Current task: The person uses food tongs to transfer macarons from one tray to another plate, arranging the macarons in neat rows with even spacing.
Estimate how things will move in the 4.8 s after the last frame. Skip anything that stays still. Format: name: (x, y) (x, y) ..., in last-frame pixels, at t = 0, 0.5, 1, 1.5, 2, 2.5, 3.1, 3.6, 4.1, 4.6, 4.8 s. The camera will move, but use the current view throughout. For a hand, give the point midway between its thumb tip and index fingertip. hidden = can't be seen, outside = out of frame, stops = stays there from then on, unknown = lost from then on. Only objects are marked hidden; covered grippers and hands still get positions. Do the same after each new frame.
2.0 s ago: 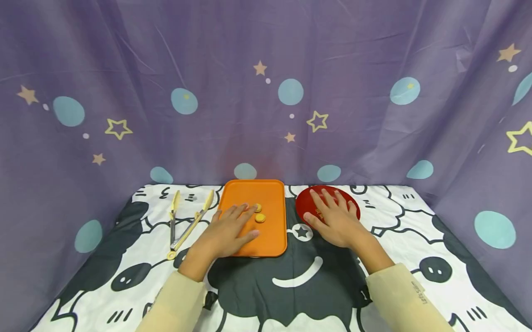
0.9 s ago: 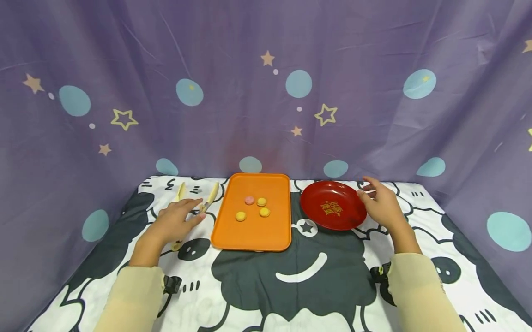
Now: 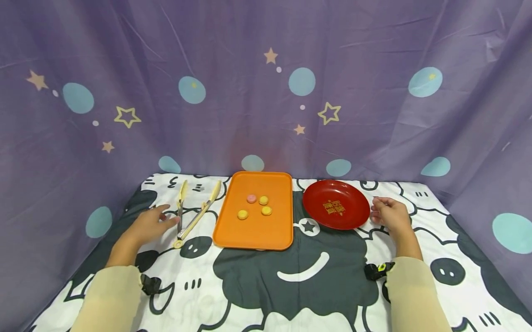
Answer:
left hand: (169, 212) (176, 214) (189, 213) (190, 217) (184, 214) (188, 211) (188, 212) (181, 223) (184, 218) (184, 213) (183, 210)

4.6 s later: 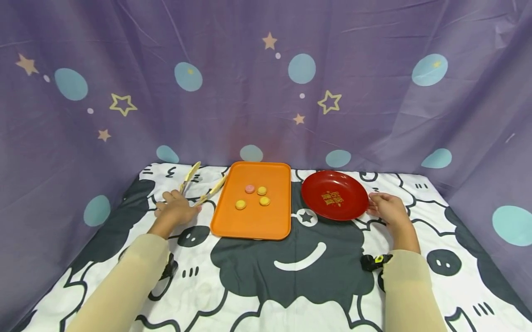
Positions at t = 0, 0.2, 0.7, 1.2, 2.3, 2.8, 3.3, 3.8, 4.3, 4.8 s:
yellow-tipped metal tongs: (189, 197) (187, 196) (195, 190) (208, 189) (211, 194) (212, 194) (215, 194) (216, 195) (219, 191) (233, 185)
pink macaron: (249, 189) (249, 189) (249, 189) (249, 189) (249, 189) (249, 189) (250, 187) (250, 188) (252, 184) (268, 178)
left hand: (181, 204) (180, 201) (189, 194) (200, 189) (201, 197) (200, 195) (203, 196) (204, 196) (207, 193) (221, 185)

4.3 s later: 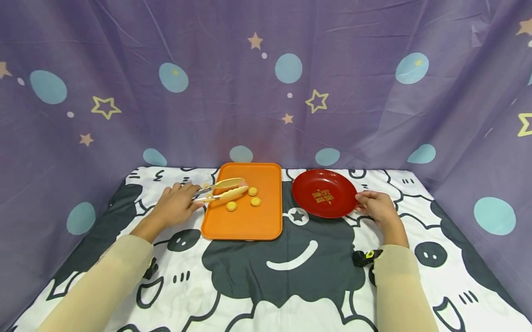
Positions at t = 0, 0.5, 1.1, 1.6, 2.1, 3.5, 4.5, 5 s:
yellow-tipped metal tongs: (209, 194) (223, 187) (235, 183) (233, 194) (234, 195) stops
pink macaron: (243, 184) (259, 178) (267, 195) stops
left hand: (196, 195) (211, 187) (223, 184) (221, 195) (222, 196) stops

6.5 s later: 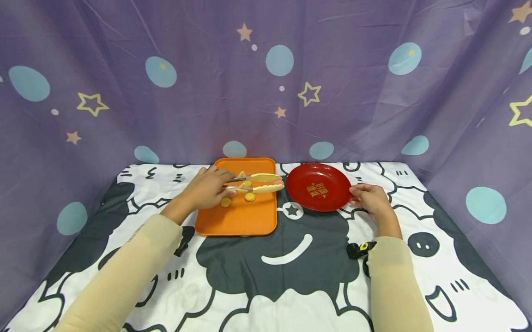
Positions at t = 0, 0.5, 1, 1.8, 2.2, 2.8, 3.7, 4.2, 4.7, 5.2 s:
yellow-tipped metal tongs: (244, 184) (257, 183) (266, 184) (269, 181) (271, 181) (250, 181) (211, 185) (210, 186) stops
pink macaron: (278, 183) (291, 182) (300, 183) (301, 183) (301, 189) stops
left hand: (231, 185) (245, 183) (254, 184) (260, 181) (259, 181) (240, 184) (199, 187) (199, 189) stops

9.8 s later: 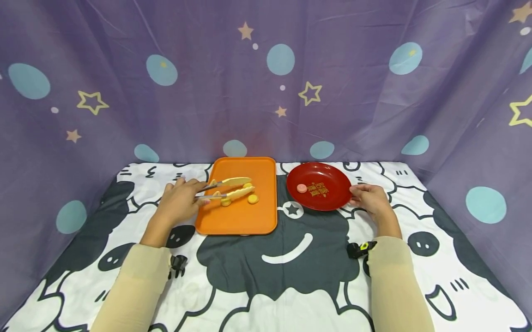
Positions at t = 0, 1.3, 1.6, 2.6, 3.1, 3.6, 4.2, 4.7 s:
yellow-tipped metal tongs: (215, 190) (234, 177) (235, 176) (230, 181) stops
yellow macaron: (248, 185) (264, 181) stops
left hand: (202, 192) (225, 178) (225, 177) (220, 182) stops

